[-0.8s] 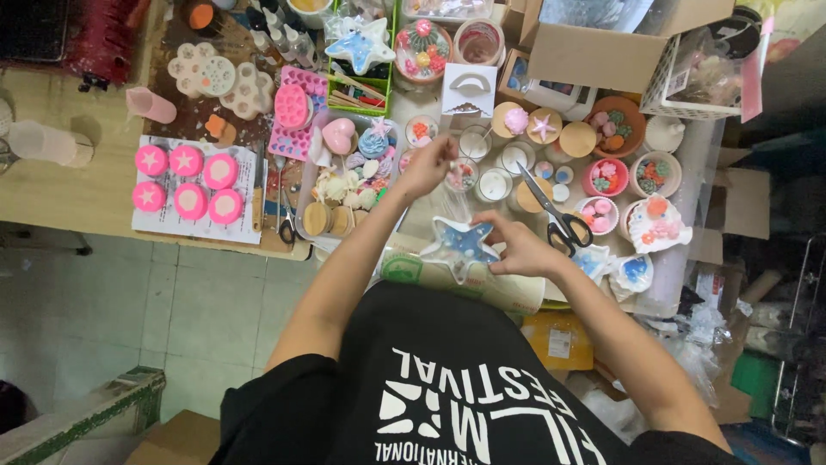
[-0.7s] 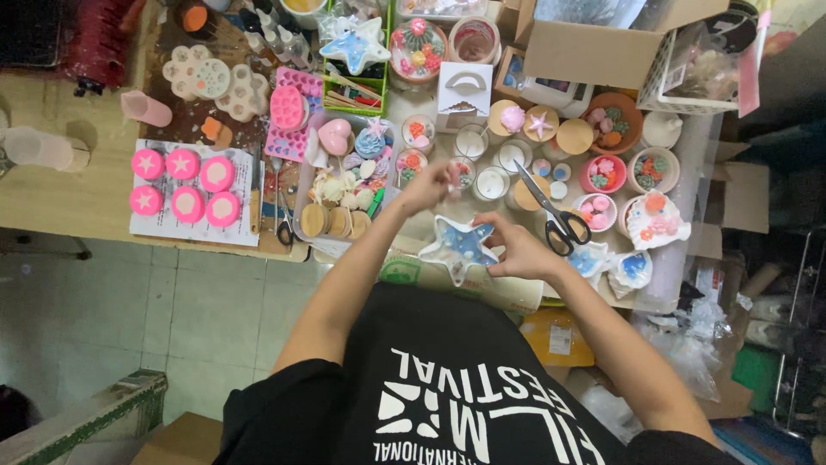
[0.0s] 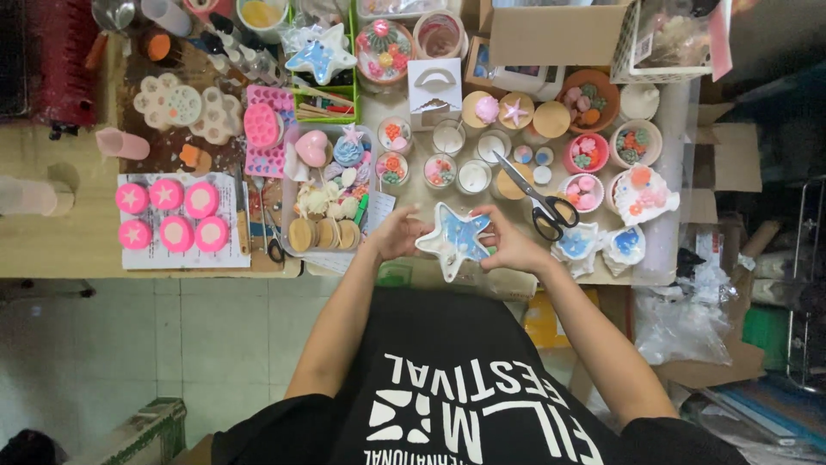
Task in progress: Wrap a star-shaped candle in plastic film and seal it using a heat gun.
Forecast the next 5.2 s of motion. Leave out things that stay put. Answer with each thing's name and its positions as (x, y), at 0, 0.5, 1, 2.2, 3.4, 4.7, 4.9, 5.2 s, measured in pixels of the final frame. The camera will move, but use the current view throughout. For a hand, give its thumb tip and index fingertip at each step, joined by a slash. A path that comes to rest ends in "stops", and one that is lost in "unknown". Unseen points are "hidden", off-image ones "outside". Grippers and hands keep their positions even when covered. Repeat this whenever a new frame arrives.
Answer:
piece of clear plastic film: (452, 239) (453, 234) (463, 248) (494, 262) (459, 250) (464, 232) (462, 238) (458, 237)
left hand: (423, 213)/(442, 232) (433, 192)/(458, 225) (432, 192)/(456, 221) (449, 216)/(457, 232) (450, 228)/(462, 233) (450, 210)/(457, 224) stops
right hand: (482, 266)/(471, 215) (487, 256)/(479, 206) (489, 277)/(473, 276) (529, 270)/(527, 264) (463, 229)/(458, 225) (482, 215)/(475, 215) (477, 215)/(473, 215) (467, 225)/(461, 225)

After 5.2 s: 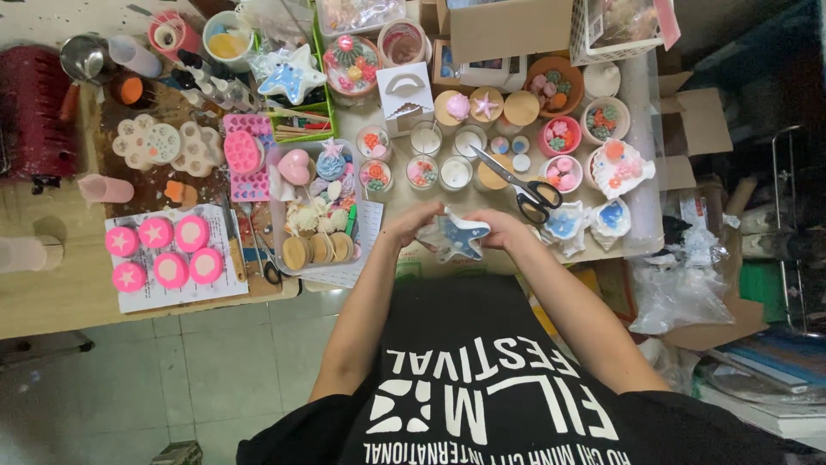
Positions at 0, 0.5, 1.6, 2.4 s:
blue and white star-shaped candle: (457, 235) (461, 226) (462, 209) (460, 216)
piece of clear plastic film: (454, 234) (454, 224) (445, 210) (430, 210)
left hand: (443, 209)/(448, 217) (448, 198)/(460, 197) (425, 194)/(431, 220) (403, 201)/(405, 204)
right hand: (461, 222)/(455, 223) (463, 210)/(461, 216) (477, 185)/(469, 193) (472, 193)/(466, 201)

